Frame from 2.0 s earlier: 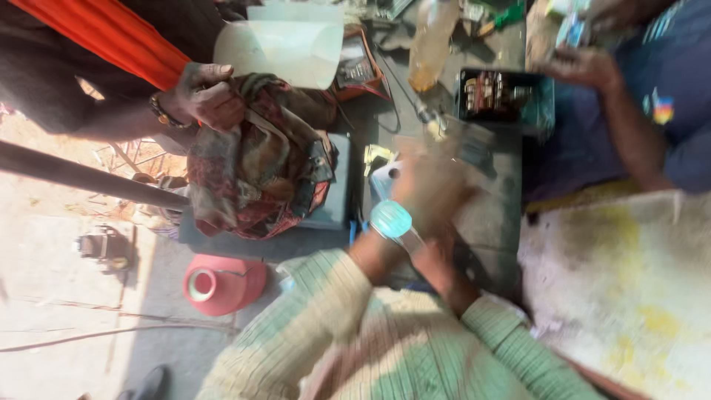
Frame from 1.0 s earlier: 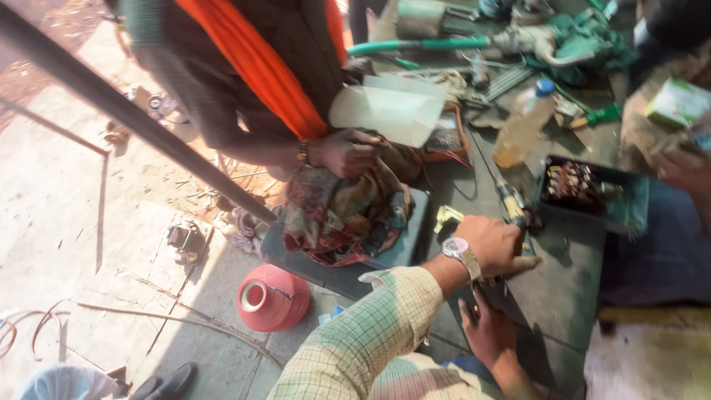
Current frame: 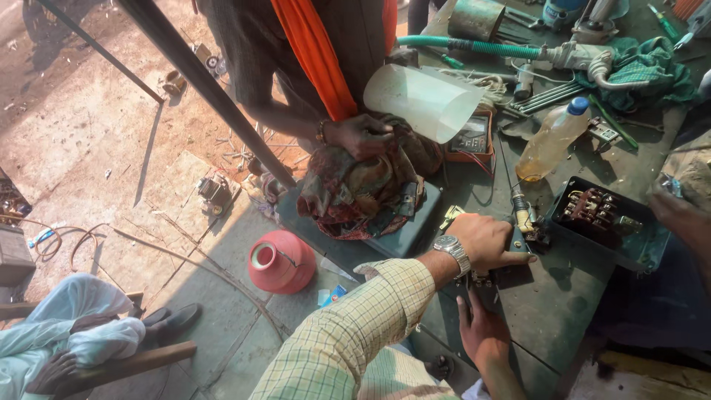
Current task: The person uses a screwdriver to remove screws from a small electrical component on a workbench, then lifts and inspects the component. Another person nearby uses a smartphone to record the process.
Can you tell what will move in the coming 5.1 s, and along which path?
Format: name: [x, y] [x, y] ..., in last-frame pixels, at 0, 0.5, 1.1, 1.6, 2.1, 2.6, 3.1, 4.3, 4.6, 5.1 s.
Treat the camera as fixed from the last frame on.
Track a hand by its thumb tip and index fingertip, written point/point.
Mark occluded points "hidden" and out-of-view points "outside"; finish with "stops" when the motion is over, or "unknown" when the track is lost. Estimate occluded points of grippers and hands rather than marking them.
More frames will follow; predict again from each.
dark electrical switch component with metal terminals: [495, 260] [497, 263] [496, 275] [489, 279] [488, 276] [488, 269] [488, 269] [488, 261] [490, 265] [491, 268]
left hand: [533, 265]/[494, 248] [532, 264]/[494, 252] [531, 278]/[494, 266] [526, 280]/[491, 263] [525, 280]/[491, 260] [525, 277]/[492, 255] [524, 276]/[488, 255] [523, 264]/[488, 245] [527, 266]/[490, 243] [524, 272]/[486, 249]
right hand: [458, 299]/[467, 285] [463, 302]/[468, 295] [462, 297]/[465, 287] [454, 295]/[460, 284] [447, 301]/[459, 283] [448, 311]/[460, 284] [450, 311]/[460, 281] [449, 309]/[461, 282] [446, 306]/[461, 277] [450, 292]/[458, 280]

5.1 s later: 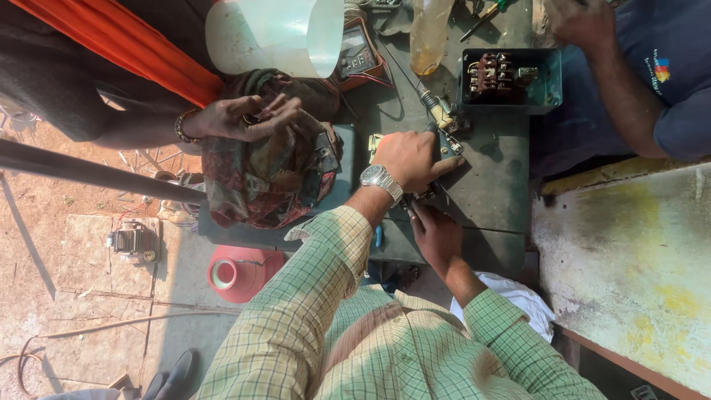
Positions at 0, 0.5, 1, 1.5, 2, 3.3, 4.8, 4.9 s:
right hand: [411, 215]/[412, 200] [427, 222]/[435, 222] [404, 219]/[403, 204] [410, 229]/[406, 203] [414, 230]/[407, 203] [410, 230]/[404, 200] stops

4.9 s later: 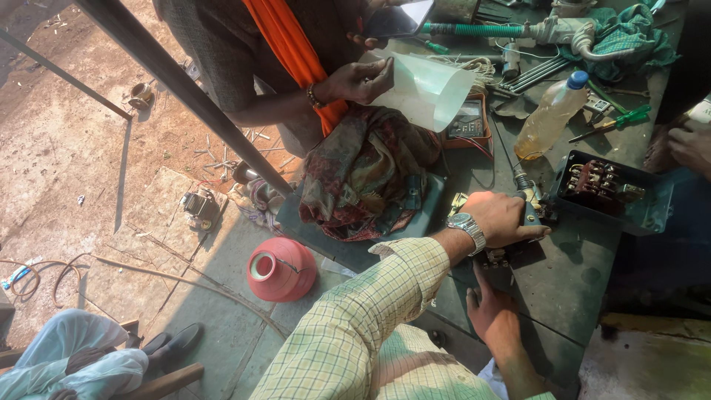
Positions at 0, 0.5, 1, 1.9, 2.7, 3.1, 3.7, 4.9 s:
right hand: [468, 290]/[474, 257] [467, 285]/[476, 253] [466, 285]/[475, 254] [473, 269]/[476, 260] [452, 271]/[467, 243] [453, 275]/[467, 243] stops

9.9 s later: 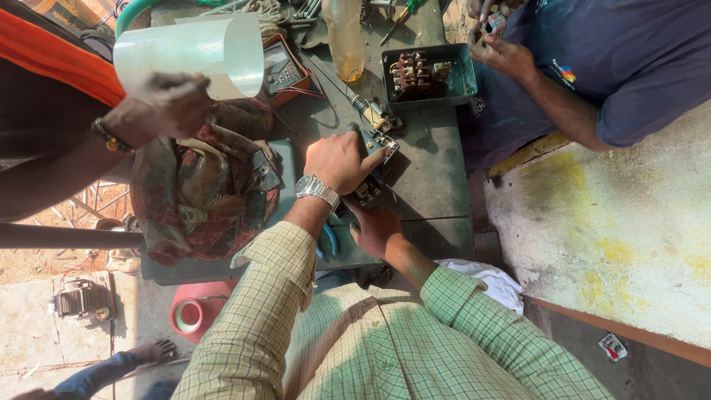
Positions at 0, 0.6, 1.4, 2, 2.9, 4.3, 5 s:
right hand: [351, 229]/[342, 194] [350, 229]/[343, 195] [350, 228]/[340, 194] [350, 228]/[341, 194] [350, 229]/[341, 195] [345, 226]/[347, 208] [346, 228]/[346, 211]

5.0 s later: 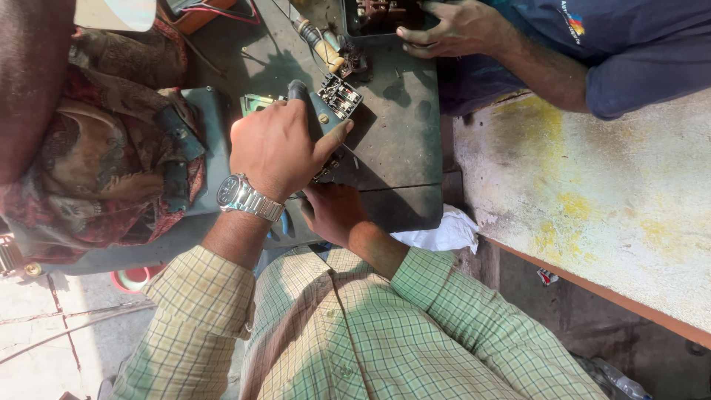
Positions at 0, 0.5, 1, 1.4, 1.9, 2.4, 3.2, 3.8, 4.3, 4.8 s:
right hand: [302, 209]/[300, 188] [305, 209]/[297, 182] [303, 208]/[299, 184] [306, 210]/[298, 182] [305, 208]/[297, 183] [305, 206]/[298, 183] [304, 206]/[294, 178] [307, 209]/[293, 172] stops

